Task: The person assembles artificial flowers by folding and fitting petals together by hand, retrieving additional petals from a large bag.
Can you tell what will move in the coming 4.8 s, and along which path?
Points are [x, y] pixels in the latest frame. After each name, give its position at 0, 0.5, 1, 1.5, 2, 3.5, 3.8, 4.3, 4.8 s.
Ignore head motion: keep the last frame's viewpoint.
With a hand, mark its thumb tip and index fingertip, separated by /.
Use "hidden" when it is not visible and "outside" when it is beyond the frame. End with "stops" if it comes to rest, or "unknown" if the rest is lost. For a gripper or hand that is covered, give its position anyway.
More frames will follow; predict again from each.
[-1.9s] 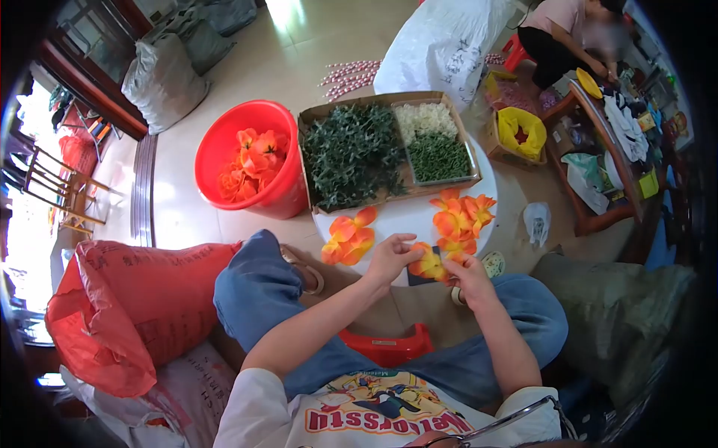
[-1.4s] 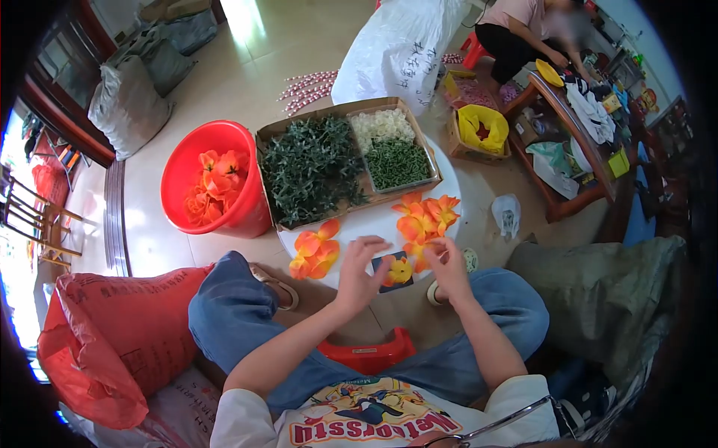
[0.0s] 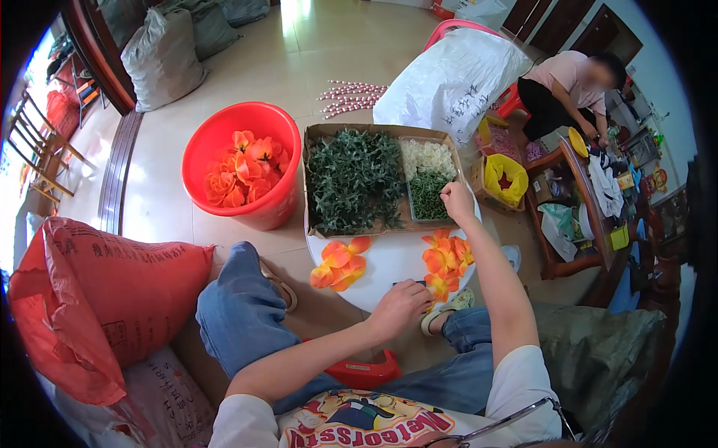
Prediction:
left hand: [425, 308]/[430, 300] [430, 302]/[429, 292] [426, 282]/[425, 277] [430, 284]/[428, 280] [426, 290]/[426, 284] [415, 278]/[414, 274] stops
right hand: [442, 195]/[445, 196] [445, 220]/[446, 218] [435, 285]/[438, 279] [441, 282]/[441, 279] [450, 196]/[457, 187] [445, 265]/[445, 251] [442, 250]/[440, 242] [436, 193]/[441, 188] [412, 179]/[411, 173]

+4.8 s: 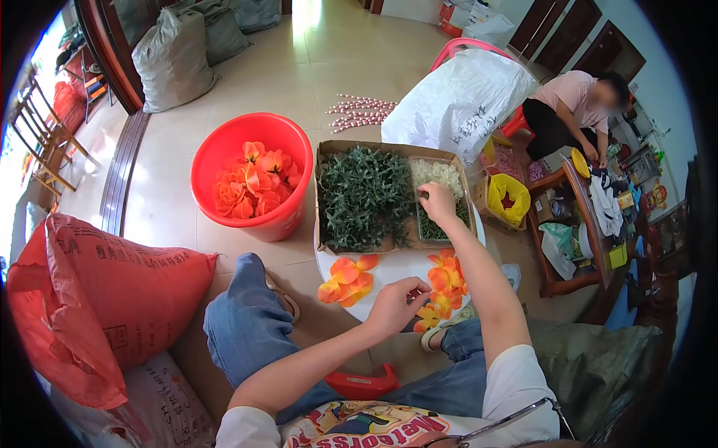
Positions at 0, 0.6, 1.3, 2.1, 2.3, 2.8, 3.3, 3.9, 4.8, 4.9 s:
left hand: [427, 295]/[427, 290] [427, 295]/[427, 290] [427, 294]/[427, 289] [419, 292]/[420, 288] [424, 297]/[424, 290] [428, 319]/[434, 310] [426, 318]/[431, 311] [421, 328]/[427, 313] [345, 288]/[341, 279] [349, 289]/[343, 281]
right hand: [421, 199]/[420, 193] [421, 198]/[422, 192] [452, 197]/[447, 198] [439, 323]/[445, 316] [436, 326]/[441, 318] [435, 325]/[441, 317] [432, 323]/[436, 317] [445, 323]/[450, 315] [450, 315]/[447, 307] [450, 315]/[448, 307]

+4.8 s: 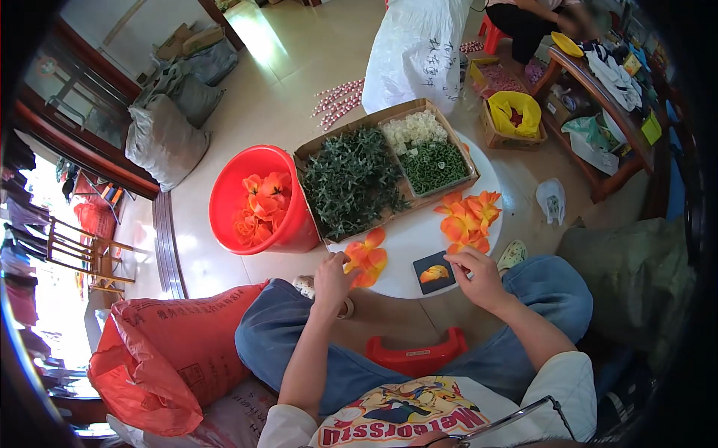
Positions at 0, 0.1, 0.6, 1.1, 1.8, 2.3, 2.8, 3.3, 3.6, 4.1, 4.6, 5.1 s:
orange-yellow petal layer: [363, 262] [364, 261] [369, 260] [432, 268] [442, 271] [445, 271] [445, 271] [445, 270] [444, 272] [437, 272] [433, 275] [434, 281]
left hand: [355, 271]/[348, 264] [359, 270]/[352, 264] [359, 254]/[362, 251] [430, 271]/[429, 261] [432, 271]/[429, 265] [434, 270]/[431, 264] [435, 270]/[432, 265] [435, 267]/[432, 263] [435, 267]/[432, 261] [428, 265]/[426, 257] [412, 259]/[412, 257] [362, 287]/[355, 276]
right hand: [457, 265]/[450, 259] [457, 266]/[450, 259] [456, 267]/[455, 251] [444, 270]/[442, 263] [444, 272]/[444, 270] [447, 268]/[448, 269] [447, 268]/[448, 271] [448, 269]/[448, 273] [446, 270]/[446, 274] [440, 279]/[442, 267] [439, 277]/[442, 273] [442, 292]/[445, 268]

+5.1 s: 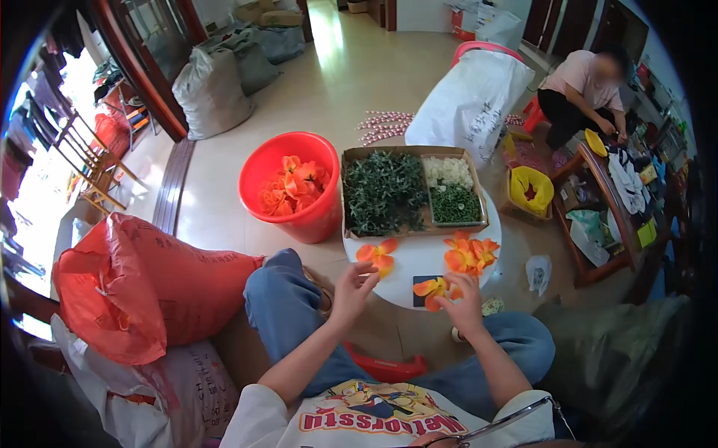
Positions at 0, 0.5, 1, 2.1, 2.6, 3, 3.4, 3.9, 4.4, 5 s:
large orange-yellow petal layer: hidden hidden hidden [56, 280] [384, 338] [416, 329] [437, 310] [434, 306] [437, 310] [431, 322]
large orange-yellow petal layer: hidden hidden hidden hidden hidden hidden [402, 315] [387, 340] [400, 328] [413, 322]
left hand: [376, 275]/[372, 266] [148, 327]/[141, 322] [137, 309]/[139, 305] [47, 275]/[50, 270] [381, 329]/[373, 326] [411, 323]/[410, 323] [405, 308]/[402, 310] [405, 312]/[412, 310] [426, 318]/[430, 313] [431, 330]/[434, 325]
right hand: [439, 299]/[448, 280] [448, 296]/[450, 278] [445, 287]/[448, 273] [452, 280]/[455, 266] [398, 346]/[400, 324] [422, 329]/[421, 323] [446, 302]/[443, 301] [440, 320]/[441, 311] [457, 329]/[454, 306] [444, 340]/[437, 312]

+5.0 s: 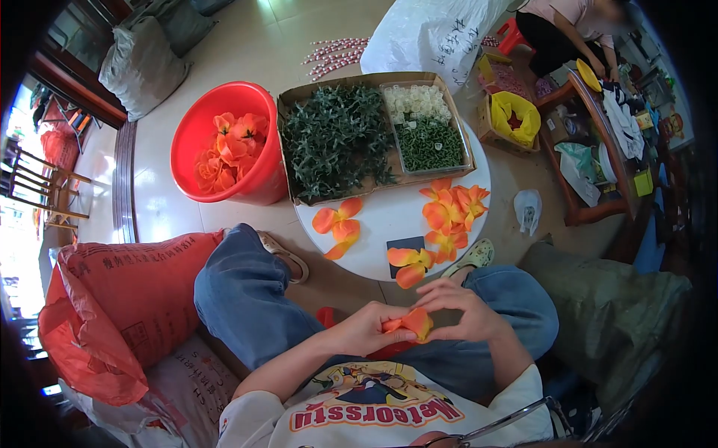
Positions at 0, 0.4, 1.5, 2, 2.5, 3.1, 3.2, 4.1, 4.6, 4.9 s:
large orange-yellow petal layer: [413, 324] [403, 324] [412, 265] [412, 264] [417, 259] [417, 256] [415, 256] [419, 259] stops
large orange-yellow petal layer: [389, 327] [375, 323] [368, 280] [376, 274] [390, 268] [385, 266] [387, 266] [375, 283] [383, 284] [382, 285]
left hand: [414, 337]/[417, 326] [402, 333]/[411, 325] [389, 278]/[389, 271] [397, 271]/[396, 264] [416, 275]/[409, 263] [407, 270]/[403, 266] [406, 270]/[402, 267] [396, 269]/[398, 274] [398, 258]/[402, 266] [400, 262]/[397, 270]
right hand: [431, 341]/[420, 309] [419, 334]/[407, 312] [422, 266]/[420, 262] [425, 260]/[424, 263] [424, 261]/[425, 266] [426, 261]/[428, 260] [425, 261]/[428, 258] [426, 279]/[433, 270] [420, 282]/[420, 277] [415, 286]/[415, 287]

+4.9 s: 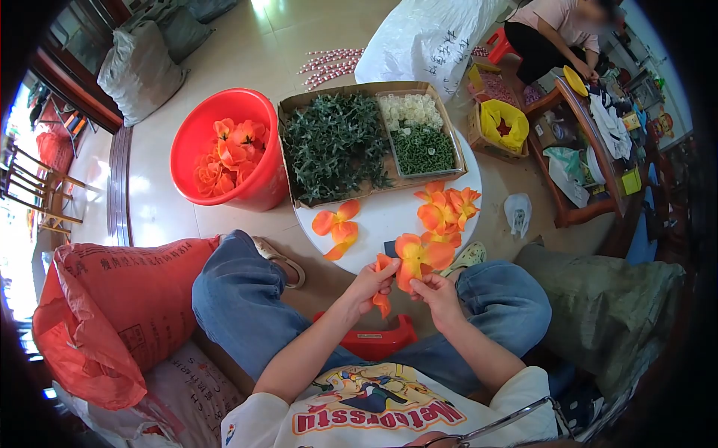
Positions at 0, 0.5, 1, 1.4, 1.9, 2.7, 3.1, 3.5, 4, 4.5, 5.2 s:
large orange-yellow petal layer: [381, 282] [376, 274] [378, 274] [379, 274] [376, 274] [388, 305] [403, 303] [407, 306] [424, 262] [419, 257] [411, 257]
left hand: [398, 260]/[396, 268] [394, 257]/[396, 256] [396, 260]/[396, 261] [396, 259]/[394, 261] [393, 259]/[393, 261] [374, 288]/[390, 276] [393, 304]/[398, 289] [405, 316]/[400, 310] [411, 270]/[407, 251] stops
right hand: [413, 283]/[413, 283] [431, 276]/[431, 276] [434, 251]/[432, 248] [440, 235]/[428, 237] [424, 258]/[430, 246] [390, 318]/[393, 300] [418, 295]/[410, 280] [413, 315]/[412, 294] [428, 266]/[429, 255] [432, 262]/[432, 251] [425, 258]/[427, 244]

